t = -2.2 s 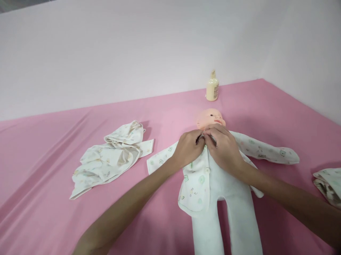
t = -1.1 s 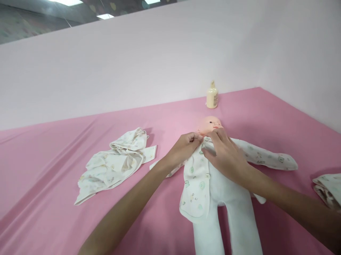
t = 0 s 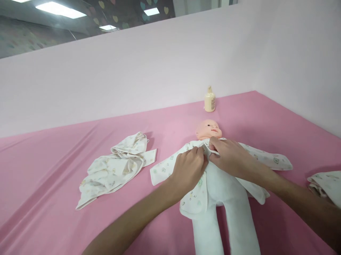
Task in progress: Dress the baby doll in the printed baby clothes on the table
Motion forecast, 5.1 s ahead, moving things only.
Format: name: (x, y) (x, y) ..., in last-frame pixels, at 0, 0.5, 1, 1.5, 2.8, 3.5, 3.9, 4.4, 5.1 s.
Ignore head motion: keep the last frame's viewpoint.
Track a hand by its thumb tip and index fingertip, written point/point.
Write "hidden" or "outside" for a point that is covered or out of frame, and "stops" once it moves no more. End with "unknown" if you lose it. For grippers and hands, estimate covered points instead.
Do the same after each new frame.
white baby shirt with green print: (208, 163) (208, 162) (208, 163) (208, 163) (213, 160) (214, 165) (215, 167) (215, 169) (213, 174)
left hand: (203, 157)/(200, 163) (201, 149)/(202, 157) (206, 148)/(202, 161) (203, 155)/(198, 161) (209, 156)/(212, 151) (208, 156)/(210, 160) (208, 157)/(209, 162) (210, 158)/(206, 166) (205, 158)/(204, 167)
right hand: (219, 155)/(220, 155) (214, 150)/(212, 152) (212, 150)/(209, 154) (215, 151)/(210, 156) (223, 149)/(234, 153) (223, 153)/(230, 159) (224, 158)/(230, 167) (224, 159)/(227, 169) (219, 160)/(219, 174)

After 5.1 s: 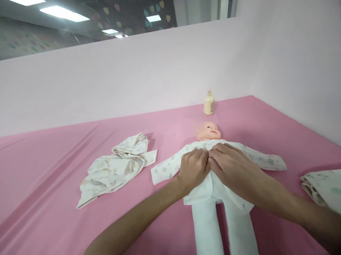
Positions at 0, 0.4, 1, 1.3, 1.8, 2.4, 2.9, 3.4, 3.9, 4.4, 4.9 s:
white baby shirt with green print: (213, 171) (211, 171) (209, 169) (208, 169) (209, 170) (209, 170) (204, 173) (212, 163) (213, 163) (214, 160) (212, 159)
left hand: (205, 157)/(204, 166) (203, 159)/(201, 163) (206, 148)/(198, 156) (205, 148)/(199, 156) (206, 148)/(199, 157) (205, 148)/(203, 156) (205, 151)/(206, 157) (207, 192)/(206, 180) (209, 200)/(211, 204) (200, 192)/(211, 185) (204, 181)/(208, 179)
right hand: (219, 158)/(219, 171) (218, 158)/(218, 171) (221, 160)/(218, 171) (225, 166)/(218, 174) (221, 158)/(214, 164) (216, 156)/(215, 163) (209, 157)/(207, 156) (220, 198)/(221, 169) (233, 203)/(226, 204) (224, 188)/(217, 183) (227, 183)/(217, 181)

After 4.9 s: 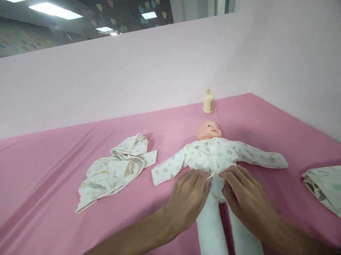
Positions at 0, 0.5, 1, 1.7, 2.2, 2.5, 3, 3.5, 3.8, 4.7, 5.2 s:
left hand: (207, 181)/(211, 180) (206, 179)/(213, 174) (209, 180)/(214, 175) (212, 180)/(216, 183) (212, 181)/(214, 190) (211, 183)/(214, 192) (213, 182)/(212, 193) (214, 182)/(213, 191) (214, 182)/(213, 184) (214, 183)/(213, 188) (209, 184)/(214, 186)
right hand: (229, 182)/(220, 181) (227, 184)/(221, 185) (227, 186)/(221, 187) (227, 181)/(226, 187) (225, 182)/(222, 189) (224, 183)/(217, 186) (223, 184)/(216, 184) (225, 182)/(220, 185) (225, 182)/(220, 184) (224, 182)/(221, 185) (221, 179)/(219, 179)

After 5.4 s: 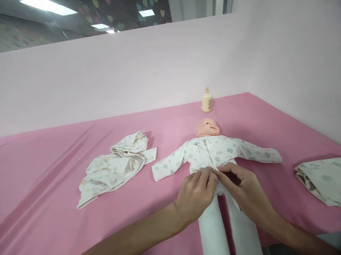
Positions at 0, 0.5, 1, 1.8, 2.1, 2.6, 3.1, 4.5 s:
left hand: (210, 176)/(213, 177) (210, 179)/(213, 181) (211, 178)/(213, 184) (213, 168)/(211, 177) (212, 168)/(211, 177) (209, 167)/(209, 171) (212, 163)/(210, 171) (209, 164)/(207, 173)
right hand: (218, 172)/(216, 174) (217, 174)/(214, 177) (218, 175)/(217, 180) (220, 179)/(212, 174) (218, 174)/(211, 171) (215, 179)/(201, 169) (216, 183)/(202, 172) (215, 184)/(208, 167)

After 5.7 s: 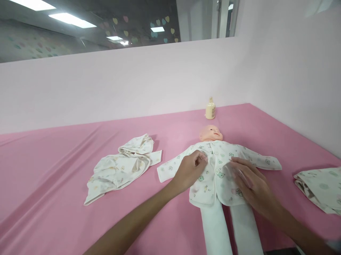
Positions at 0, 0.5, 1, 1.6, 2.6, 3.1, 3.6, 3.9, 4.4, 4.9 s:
white baby shirt with green print: (217, 167) (218, 169) (221, 170) (232, 177) outside stops
white baby pants with green print: (321, 188) (321, 188) (321, 188) (321, 188) (333, 188) outside outside outside (220, 230) outside
left hand: (207, 160)/(205, 165) (208, 163)/(208, 166) (207, 162)/(207, 164) (208, 166)/(207, 163) (178, 217)/(177, 199) (177, 226)/(181, 211) outside/(230, 242) outside/(235, 247) outside/(203, 214) (191, 249)/(201, 217)
right hand: (237, 177)/(231, 166) (210, 147)/(211, 148) (209, 146)/(209, 145) (220, 152)/(217, 148) outside outside outside/(241, 217) outside (253, 203)/(245, 199) (300, 191)/(286, 168)

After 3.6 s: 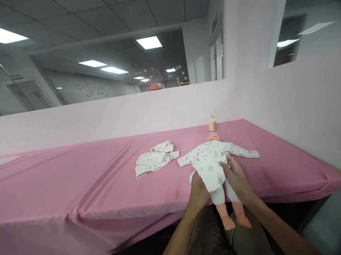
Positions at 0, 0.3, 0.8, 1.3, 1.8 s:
white baby pants with green print: (209, 169) (208, 167) (213, 170) (220, 171) (221, 176)
left hand: (217, 175)/(215, 164) (212, 176)/(217, 166) (203, 170)/(205, 163) (199, 153)/(203, 149) (206, 149)/(210, 132)
right hand: (222, 162)/(220, 156) (211, 178)/(207, 164) (231, 161)/(228, 161) (246, 147)/(244, 141) (217, 151)/(211, 148)

